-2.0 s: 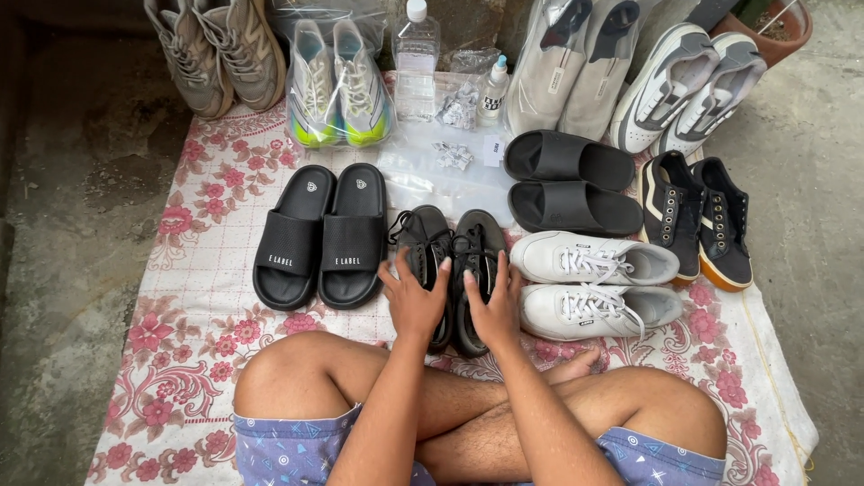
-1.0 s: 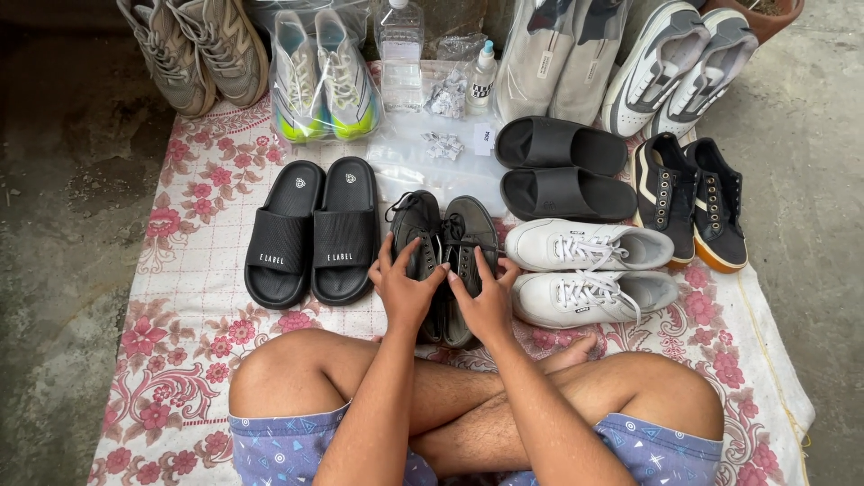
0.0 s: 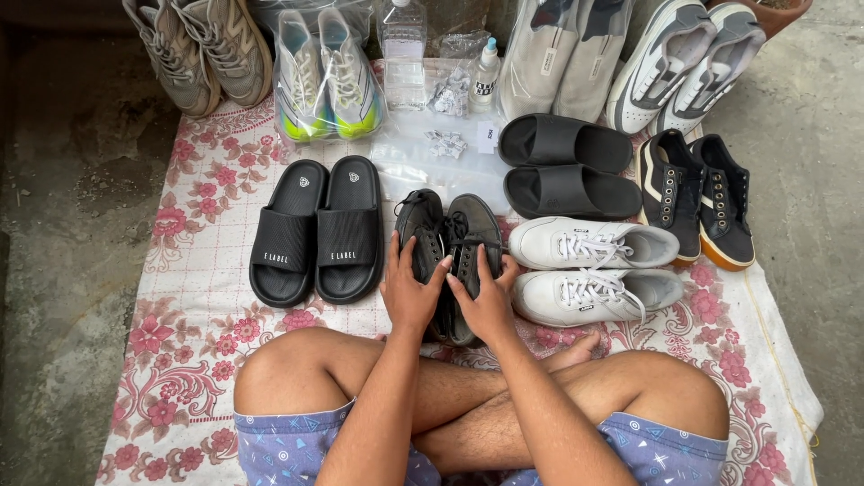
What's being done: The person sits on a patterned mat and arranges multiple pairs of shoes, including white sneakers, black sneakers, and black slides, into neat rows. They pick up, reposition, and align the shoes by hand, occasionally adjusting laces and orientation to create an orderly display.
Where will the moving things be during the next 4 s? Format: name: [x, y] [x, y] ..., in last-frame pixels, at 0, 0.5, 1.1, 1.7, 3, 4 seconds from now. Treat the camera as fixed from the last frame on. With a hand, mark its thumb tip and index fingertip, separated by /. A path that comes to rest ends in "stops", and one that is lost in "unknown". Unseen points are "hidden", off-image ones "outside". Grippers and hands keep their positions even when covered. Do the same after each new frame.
left hand: [450, 259]/[415, 240] [433, 270]/[398, 241] [402, 263]/[402, 253] [418, 258]/[398, 256] [445, 219]/[428, 199] [440, 227]/[434, 209]
right hand: [449, 279]/[482, 247] [450, 297]/[495, 248] [458, 290]/[494, 250] [459, 281]/[495, 264] [457, 228]/[471, 211] [449, 233]/[460, 212]

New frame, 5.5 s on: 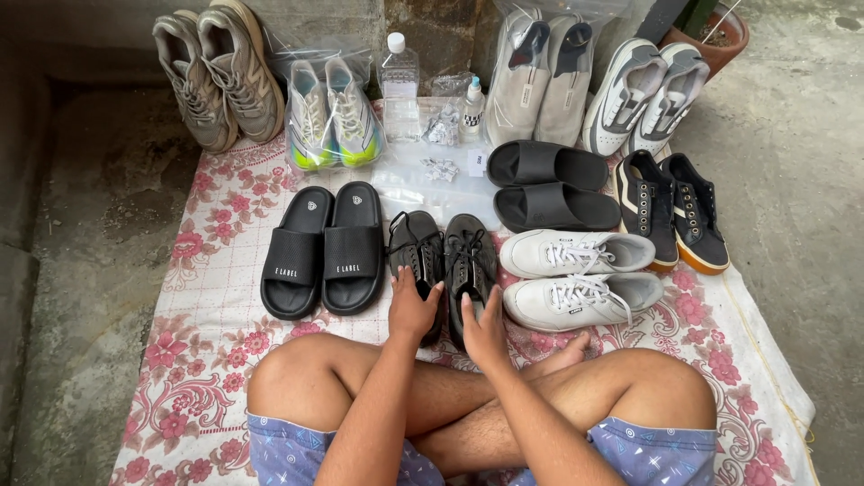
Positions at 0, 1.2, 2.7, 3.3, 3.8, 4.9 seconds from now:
left hand: [440, 284]/[407, 269] [429, 297]/[417, 288] [425, 285]/[414, 292] [472, 284]/[468, 258] [466, 277]/[444, 257] [445, 275]/[422, 250]
right hand: [465, 295]/[497, 288] [479, 308]/[476, 297] [476, 292]/[480, 298] [472, 298]/[486, 275] [478, 291]/[490, 287] [448, 278]/[458, 259]

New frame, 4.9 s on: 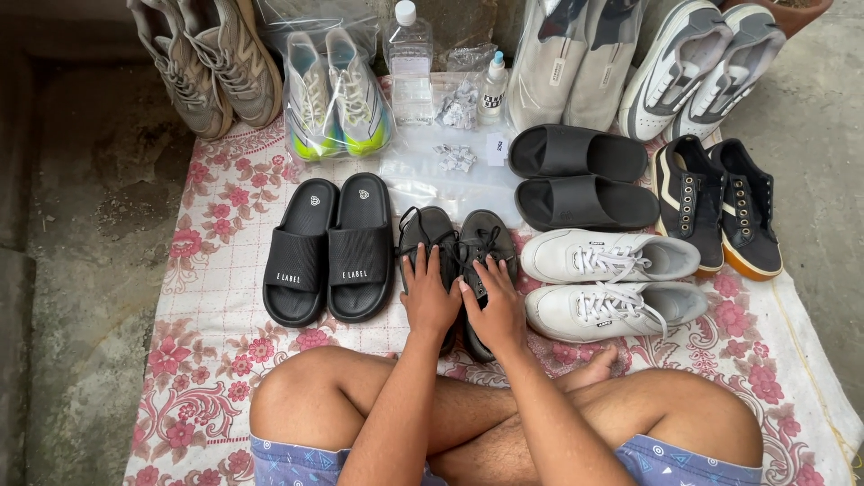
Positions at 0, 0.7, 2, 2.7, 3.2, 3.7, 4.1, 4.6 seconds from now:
black lace-up sneaker: [428, 273] [429, 277] [433, 270] [368, 208] [220, 233] [244, 260] [230, 261] [236, 270]
left hand: [460, 279]/[435, 249] [458, 288]/[428, 241] [446, 281]/[441, 241] [378, 239]/[373, 186] [236, 240]/[219, 202] [254, 266]/[236, 231] [269, 237]/[244, 216] [439, 271]/[431, 244]
right hand: [463, 285]/[474, 263] [466, 300]/[476, 269] stops

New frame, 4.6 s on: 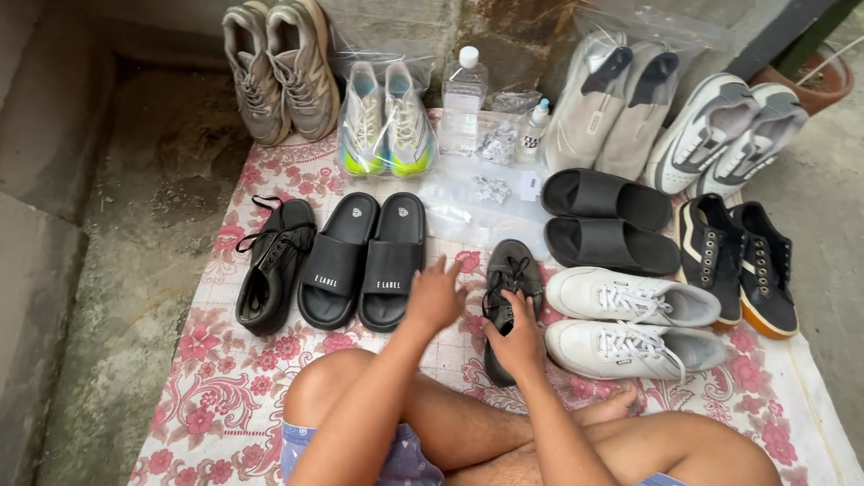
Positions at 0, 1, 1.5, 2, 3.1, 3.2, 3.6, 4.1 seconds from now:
black lace-up sneaker: [512, 306] [513, 307] [511, 308] [503, 313] [487, 314] [493, 307] [499, 297] [497, 296]
left hand: [467, 290]/[460, 264] [515, 330]/[498, 304] [517, 343]/[484, 289] [455, 301]/[495, 260] [497, 332]/[509, 280] [501, 323]/[508, 272] [504, 301]/[482, 262] [497, 321]/[482, 292]
right hand: [486, 319]/[503, 292] [518, 321]/[521, 298] [527, 320]/[533, 295] [533, 323]/[524, 292] [510, 308]/[520, 282] [513, 300]/[539, 270] [508, 291]/[519, 270] [507, 308]/[520, 288]

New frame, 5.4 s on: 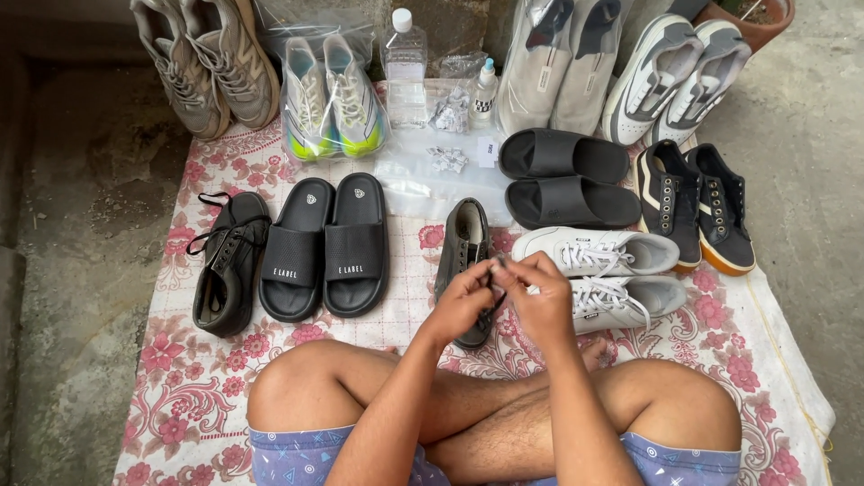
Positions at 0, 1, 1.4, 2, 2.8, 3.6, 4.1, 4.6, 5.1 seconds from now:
black shoelace: [486, 274] [465, 278] [407, 262] [420, 298] [403, 300] stops
left hand: [496, 296]/[513, 264] [449, 268]/[447, 272] [414, 272]/[405, 275] [435, 265]/[409, 261] [470, 291]/[454, 262] [454, 275]/[445, 256] [476, 273]/[453, 247] [487, 277]/[466, 253] [480, 301]/[456, 275]
right hand: [492, 272]/[492, 265] [511, 267]/[501, 276] [480, 293]/[491, 288] [435, 327]/[433, 314] [476, 290]/[492, 264] [482, 284]/[488, 256] [478, 280]/[489, 250] [472, 281]/[486, 251] [477, 306]/[487, 274]

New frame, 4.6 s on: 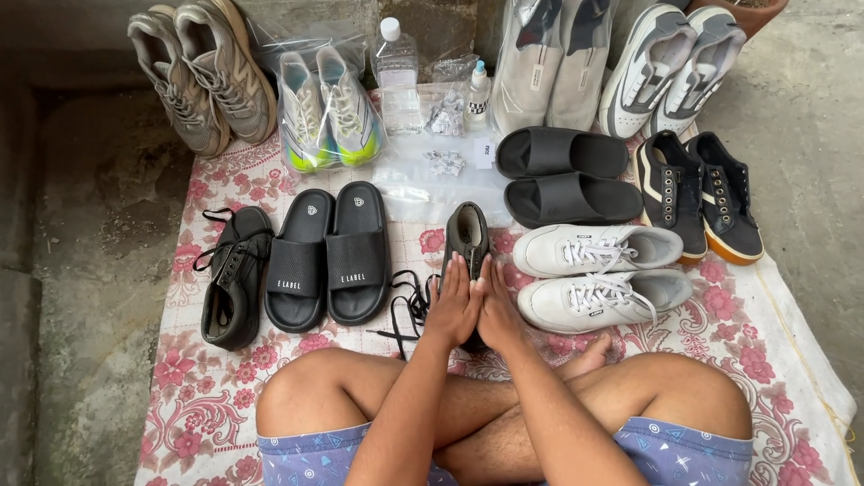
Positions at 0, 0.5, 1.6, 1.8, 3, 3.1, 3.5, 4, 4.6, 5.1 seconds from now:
black lace-up sneaker: [466, 271] [468, 276] [468, 273] [466, 258] [460, 251] [465, 250] [479, 256] [484, 256] [470, 253] [465, 254]
left hand: [487, 282]/[466, 259] [482, 307]/[457, 281] [473, 295]/[454, 263] [471, 268]/[454, 245] [464, 255]/[444, 241] [463, 248]/[449, 243] [492, 253]/[487, 219] [478, 258]/[466, 218] [466, 236]/[448, 229] [467, 247]/[448, 224]
right hand: [473, 287]/[486, 256] [480, 312]/[488, 279] [479, 296]/[497, 274] [474, 269]/[487, 250] [480, 247]/[497, 223] [477, 247]/[497, 231] [494, 259]/[503, 241] [492, 258]/[500, 241] [482, 260]/[493, 240] [486, 253]/[492, 239]

